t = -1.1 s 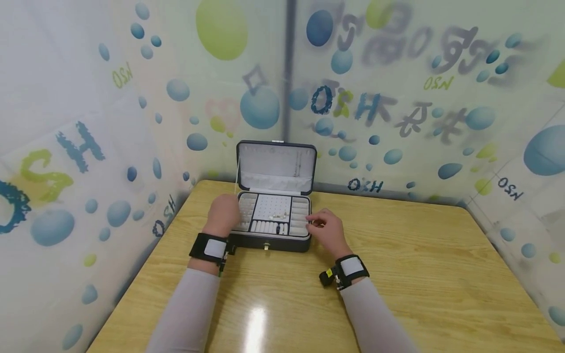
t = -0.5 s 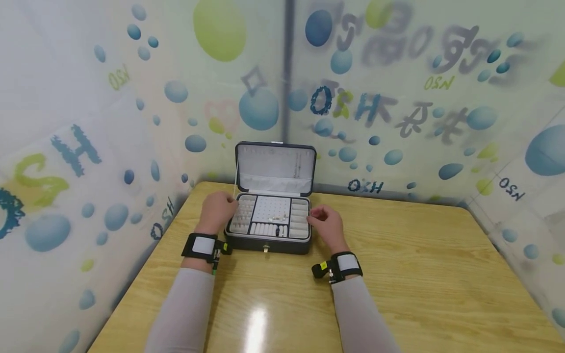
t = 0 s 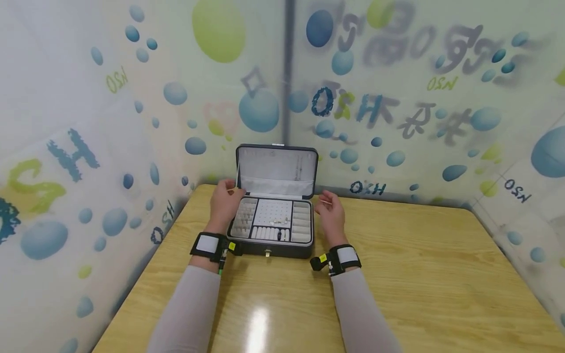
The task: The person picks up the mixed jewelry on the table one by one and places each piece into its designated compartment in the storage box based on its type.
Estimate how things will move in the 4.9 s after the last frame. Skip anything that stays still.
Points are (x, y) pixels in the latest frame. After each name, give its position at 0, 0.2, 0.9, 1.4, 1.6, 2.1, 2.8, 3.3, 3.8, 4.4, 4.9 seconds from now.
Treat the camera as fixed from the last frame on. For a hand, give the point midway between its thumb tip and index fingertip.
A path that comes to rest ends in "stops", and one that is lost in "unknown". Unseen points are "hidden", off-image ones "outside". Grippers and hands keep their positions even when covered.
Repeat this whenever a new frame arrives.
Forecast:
navy jewelry box lid: (276, 171) (276, 171) (277, 171) (276, 172) (276, 174) (275, 179) (273, 185) (273, 191) (271, 198) (271, 204) (271, 209)
left hand: (233, 184) (234, 183) (233, 185) (231, 184) (230, 182) (229, 180) (229, 183) (227, 188) (228, 197) (229, 206) (230, 215)
right hand: (315, 197) (315, 194) (308, 195) (309, 192) (309, 192) (312, 191) (312, 192) (312, 195) (312, 201) (310, 210) (309, 217)

